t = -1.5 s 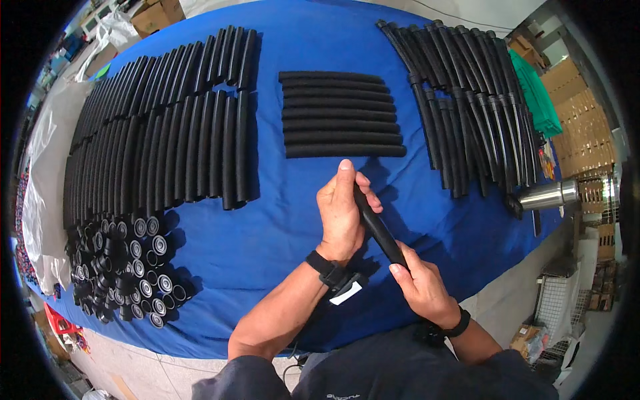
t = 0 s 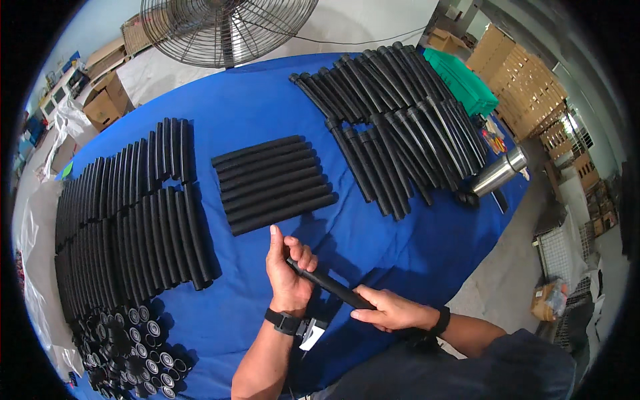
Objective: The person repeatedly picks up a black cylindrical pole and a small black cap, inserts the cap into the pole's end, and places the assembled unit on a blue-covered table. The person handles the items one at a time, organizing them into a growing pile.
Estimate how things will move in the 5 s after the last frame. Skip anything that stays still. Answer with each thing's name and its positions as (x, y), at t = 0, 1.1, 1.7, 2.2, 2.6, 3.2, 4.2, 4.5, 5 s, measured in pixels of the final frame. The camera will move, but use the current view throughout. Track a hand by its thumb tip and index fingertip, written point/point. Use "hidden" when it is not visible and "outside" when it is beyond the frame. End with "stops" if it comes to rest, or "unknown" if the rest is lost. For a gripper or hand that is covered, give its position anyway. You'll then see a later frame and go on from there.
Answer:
black cylindrical pole: (338, 290) (403, 149) (407, 150) (403, 150) (403, 150) hidden hidden hidden hidden
small black cap: (292, 262) (381, 115) (390, 116) (387, 117) (387, 117) hidden hidden hidden hidden
black cylindrical pole: (285, 214) (285, 214) (285, 214) (285, 214) (285, 214) (285, 214) (325, 274) stops
left hand: (266, 228)/(290, 244) (276, 227)/(313, 220) (293, 227)/(320, 224) (293, 228)/(320, 224) (298, 226)/(324, 224) (310, 230)/(332, 261) (256, 283)/(255, 286) (162, 328)/(149, 328) (186, 311)/(170, 301)
right hand: (353, 316)/(353, 307) (403, 172)/(415, 164) (404, 160)/(412, 151) (392, 163)/(395, 143) (389, 171)/(392, 148) (358, 214)/(352, 180) (348, 287)/(351, 267) (344, 285)/(349, 266) (338, 288)/(341, 263)

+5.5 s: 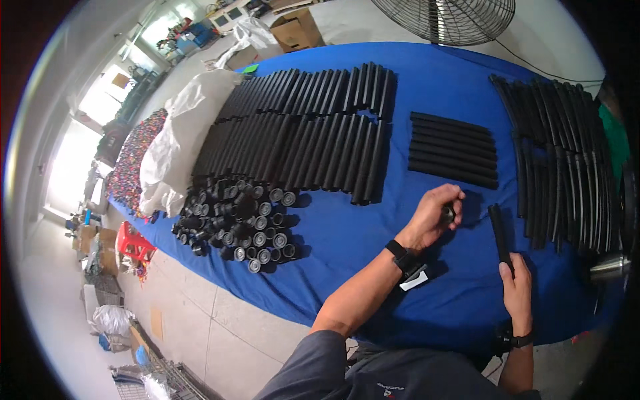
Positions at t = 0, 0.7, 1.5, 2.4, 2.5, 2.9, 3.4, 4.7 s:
black cylindrical pole: (502, 248) (484, 263) (489, 246) (482, 265) (480, 264) (516, 261) (491, 246) (493, 262)
small black cap: (447, 213) (454, 248) (450, 237) (455, 248) (455, 248) (457, 243) (460, 256) (464, 215)
left hand: (457, 188)/(462, 196) (464, 261)/(489, 249) (471, 221)/(481, 213) (460, 269)/(488, 252) (461, 267)/(488, 250) (476, 219)/(492, 219) (482, 256)/(499, 240) (451, 189)/(468, 201)
right hand: (504, 264)/(506, 257) (485, 295)/(502, 266) (493, 287)/(504, 263) (484, 291)/(496, 271) (484, 291)/(494, 272) (500, 278)/(505, 265) (501, 284)/(491, 282) (488, 293)/(502, 282)

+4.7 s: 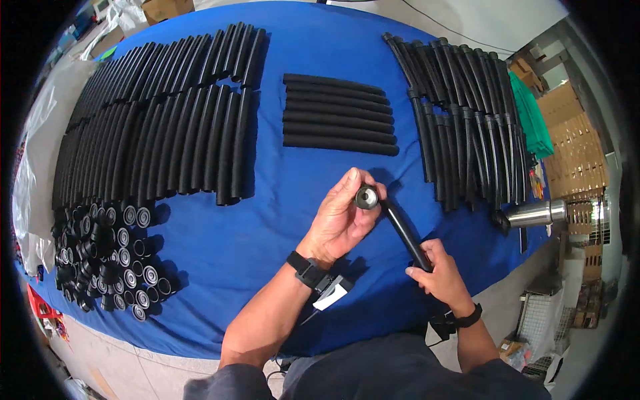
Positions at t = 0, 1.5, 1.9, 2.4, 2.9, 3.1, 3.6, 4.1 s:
black cylindrical pole: (408, 238) (366, 245) (368, 244) (372, 253) (373, 247) (370, 239) (379, 257) (373, 249)
small black cap: (367, 197) (334, 192) (337, 192) (340, 211) (338, 208) (331, 201) stops
left hand: (346, 168)/(370, 179) (308, 162)/(341, 183) (308, 165)/(345, 179) (304, 157)/(340, 183) (300, 158)/(335, 178) (302, 153)/(331, 169) (311, 160)/(334, 175) (312, 157)/(335, 172)
right hand: (408, 270)/(420, 254) (377, 274)/(370, 247) (376, 271)/(381, 239) (381, 286)/(378, 247) (379, 283)/(385, 244) (390, 274)/(385, 248) (393, 287)/(368, 283) (380, 280)/(378, 263)

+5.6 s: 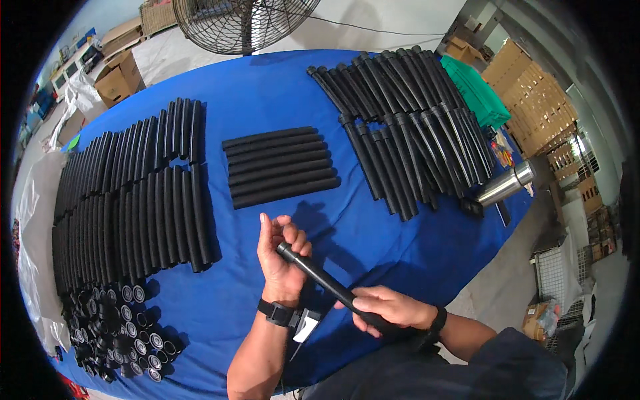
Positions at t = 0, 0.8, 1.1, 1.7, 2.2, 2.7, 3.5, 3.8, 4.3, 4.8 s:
black cylindrical pole: (334, 288) (437, 153) (432, 147) (427, 148) (420, 148) hidden hidden hidden hidden hidden
small black cap: (285, 250) (421, 119) (414, 114) (412, 114) (407, 116) hidden hidden hidden hidden hidden
black cylindrical pole: (287, 192) (287, 192) (287, 192) (287, 192) (287, 192) (294, 216) (322, 258) stops
left hand: (261, 214)/(285, 218) (273, 212)/(305, 211) (278, 213)/(307, 212) (283, 213)/(307, 213) (293, 212)/(306, 253) (328, 232)/(327, 260) (181, 349)/(155, 336) (184, 343)/(154, 329) (182, 342)/(154, 324) (197, 321)/(169, 301)
right hand: (355, 301)/(342, 311) (432, 173)/(441, 169) (425, 165)/(435, 162) (421, 164)/(431, 163) (392, 169)/(397, 154) (329, 219)/(317, 189) (350, 273)/(350, 259) stops

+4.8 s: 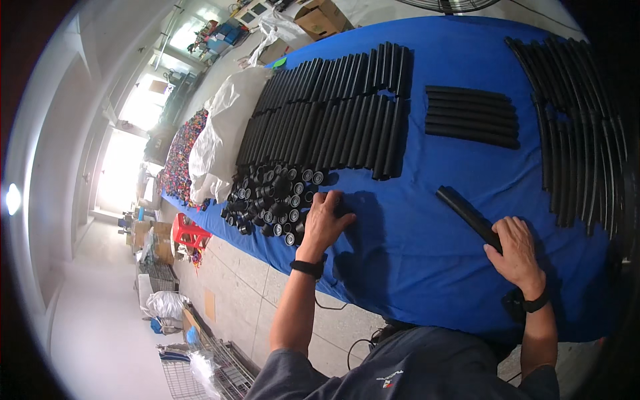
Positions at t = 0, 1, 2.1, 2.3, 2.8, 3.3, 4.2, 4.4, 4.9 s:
black cylindrical pole: (474, 220) (474, 221) (473, 220) (473, 218) (473, 221) (514, 217) (493, 226) (493, 227) (493, 244)
small black cap: hidden hidden hidden (334, 180) (346, 164) (466, 203) (455, 208) (455, 210) (458, 214)
small black cap: (341, 211) (354, 196) stops
left hand: (353, 217)/(340, 193) (303, 233)/(302, 221) (327, 205)/(326, 185) (333, 184)/(333, 168) (352, 166)/(348, 156) (476, 180)/(487, 175) (464, 189)/(483, 178) (464, 192)/(482, 178) (461, 231)/(491, 216)
right hand: (491, 246)/(497, 234) (491, 246)/(497, 233) (490, 246)/(497, 233) (490, 246)/(497, 233) (489, 247)/(497, 234) (515, 251)/(522, 242) (490, 245)/(502, 231) (492, 249)/(502, 233) (494, 259)/(506, 243)

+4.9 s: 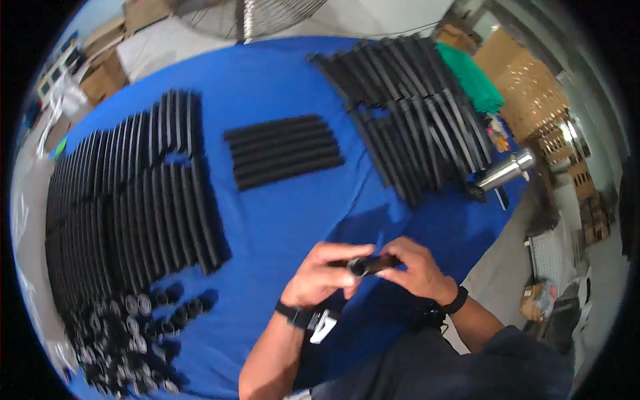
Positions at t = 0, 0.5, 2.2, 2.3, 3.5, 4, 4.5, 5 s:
black cylindrical pole: (376, 264) (381, 267) (391, 236) (390, 236) (344, 268) (336, 271) (335, 273) (335, 277)
small black cap: (332, 266) (341, 269) (340, 248) (339, 244) (302, 228) (299, 236) (300, 241) (292, 246)
left hand: (350, 280)/(368, 246) (357, 286)/(378, 252) (336, 238)/(350, 209) (331, 236)/(343, 203) (271, 215)/(308, 215) (276, 212)/(302, 226) (277, 214)/(302, 228) (268, 216)/(290, 230)
right hand: (382, 273)/(384, 254) (385, 273)/(389, 251) (396, 265)/(394, 248) (397, 265)/(395, 248) (370, 286)/(353, 282) (361, 291)/(346, 277) (356, 296)/(351, 271) (355, 309)/(346, 288)

